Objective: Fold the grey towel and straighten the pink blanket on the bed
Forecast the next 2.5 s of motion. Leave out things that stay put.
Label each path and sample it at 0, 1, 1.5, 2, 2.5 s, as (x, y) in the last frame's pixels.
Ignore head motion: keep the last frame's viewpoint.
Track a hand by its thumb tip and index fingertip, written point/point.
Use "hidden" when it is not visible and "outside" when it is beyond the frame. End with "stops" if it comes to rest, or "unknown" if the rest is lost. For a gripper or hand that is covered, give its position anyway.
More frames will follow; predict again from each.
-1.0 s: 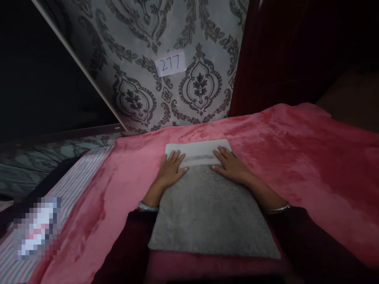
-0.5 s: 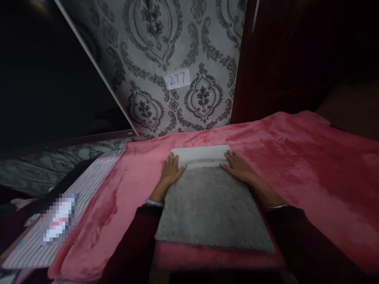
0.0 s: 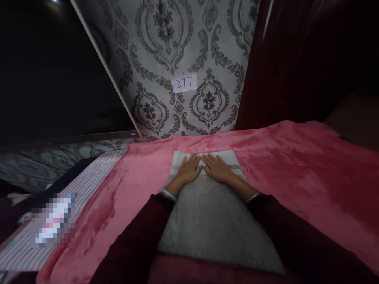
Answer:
left hand: (202, 166)/(201, 157) (194, 181)/(189, 165) (190, 214)/(187, 192) (177, 250)/(173, 220) (172, 246)/(183, 225)
right hand: (204, 167)/(200, 157) (218, 186)/(215, 170) (232, 214)/(225, 193) (263, 266)/(249, 230) (241, 254)/(213, 229)

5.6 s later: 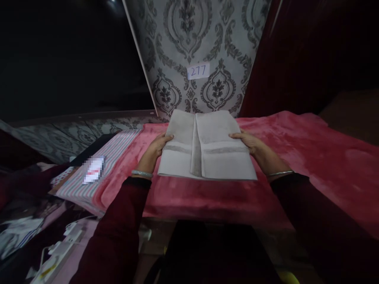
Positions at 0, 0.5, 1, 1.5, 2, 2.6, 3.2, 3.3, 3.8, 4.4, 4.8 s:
grey towel with white stripes: (204, 144) (207, 157) stops
left hand: (176, 137)/(176, 132) (181, 167)/(177, 162) (185, 197)/(184, 183) (185, 186)/(186, 186) (184, 185)/(185, 185) (175, 195)/(182, 185) (175, 195)/(180, 184) (174, 195)/(180, 184) (181, 191)/(187, 185) (183, 183)/(186, 181) (197, 209)/(206, 200)
right hand: (228, 136)/(226, 131) (235, 168)/(234, 156) (234, 195)/(230, 182) (232, 181)/(225, 178) (230, 179)/(225, 176) (231, 181)/(226, 179) (231, 181)/(227, 179) (231, 181)/(227, 179) (232, 185)/(225, 180) (194, 203)/(190, 189) (205, 197)/(197, 188)

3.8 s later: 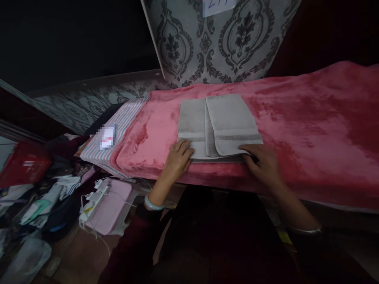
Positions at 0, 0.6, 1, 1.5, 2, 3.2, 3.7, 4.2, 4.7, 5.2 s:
left hand: (189, 158)/(195, 152) (190, 150)/(194, 149) (204, 174)/(214, 167) (203, 158)/(198, 148) (202, 162)/(200, 152) (205, 165)/(213, 156) (207, 146)/(212, 146) (207, 97)/(205, 101) (205, 99)/(203, 100) (226, 109)/(225, 101)
right hand: (244, 154)/(237, 149) (201, 170)/(197, 157) (213, 164)/(205, 156) (235, 157)/(234, 148) (237, 160)/(236, 152) (214, 149)/(212, 147) (209, 145)/(208, 132) (208, 145)/(208, 131) (206, 147)/(205, 133) (210, 149)/(207, 132)

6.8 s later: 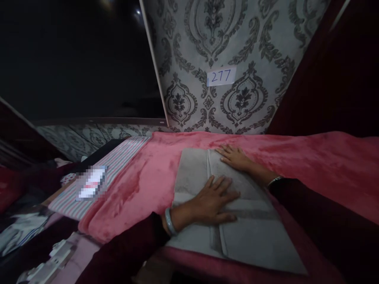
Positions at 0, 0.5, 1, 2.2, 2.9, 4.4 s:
left hand: (237, 225)/(240, 196) (221, 265)/(234, 233) (218, 267)/(232, 233) (214, 250)/(225, 226) (234, 230)/(232, 201) (241, 170)/(245, 162)
right hand: (219, 160)/(214, 151) (195, 168)/(189, 159) (191, 163)/(187, 155) (232, 188)/(226, 171) (227, 204)/(226, 185) (234, 234)/(221, 208)

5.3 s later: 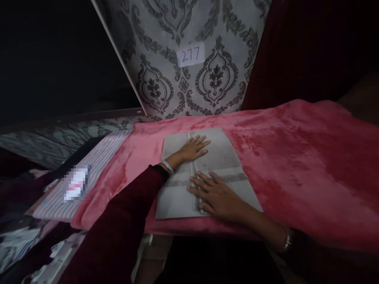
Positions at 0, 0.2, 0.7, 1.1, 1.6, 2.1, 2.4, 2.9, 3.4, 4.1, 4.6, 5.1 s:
grey towel with white stripes: (201, 166) (201, 166) (201, 166) (201, 166) (201, 166) (201, 166) (201, 166) (201, 166) (201, 171) (202, 174) (216, 158) (210, 169)
left hand: (207, 153)/(211, 144) (204, 147)/(206, 139) (193, 151)/(196, 142) (186, 154)/(189, 144) (183, 163)/(184, 153) (179, 179)/(176, 165) (158, 194)/(156, 179) (156, 198)/(160, 180) (160, 199)/(165, 182) (164, 186)/(169, 179) (117, 162)/(128, 150) (172, 159)/(170, 161)
right hand: (199, 206)/(188, 191) (198, 207)/(187, 192) (195, 207)/(184, 193) (186, 209)/(173, 195) (186, 209)/(174, 196) (206, 195)/(196, 179) (261, 198)/(252, 182) (254, 190)/(241, 175) (248, 190)/(233, 177) (243, 181)/(228, 176) (321, 126)/(300, 116) (242, 149)/(236, 156)

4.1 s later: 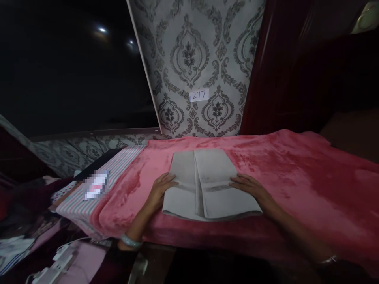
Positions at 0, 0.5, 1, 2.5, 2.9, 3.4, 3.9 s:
grey towel with white stripes: (205, 181) (215, 158) (213, 178) stops
left hand: (173, 189)/(178, 184) (158, 154)/(159, 150) (181, 167)/(179, 169) (185, 165)/(182, 158) (184, 177)/(181, 165) (215, 185)/(220, 177) (220, 171)/(223, 163)
right hand: (240, 189)/(228, 185) (270, 140)/(264, 135) (240, 163)/(236, 169) (248, 194)/(246, 182) (246, 195)/(245, 181) (216, 215)/(207, 200) (217, 198)/(213, 182)

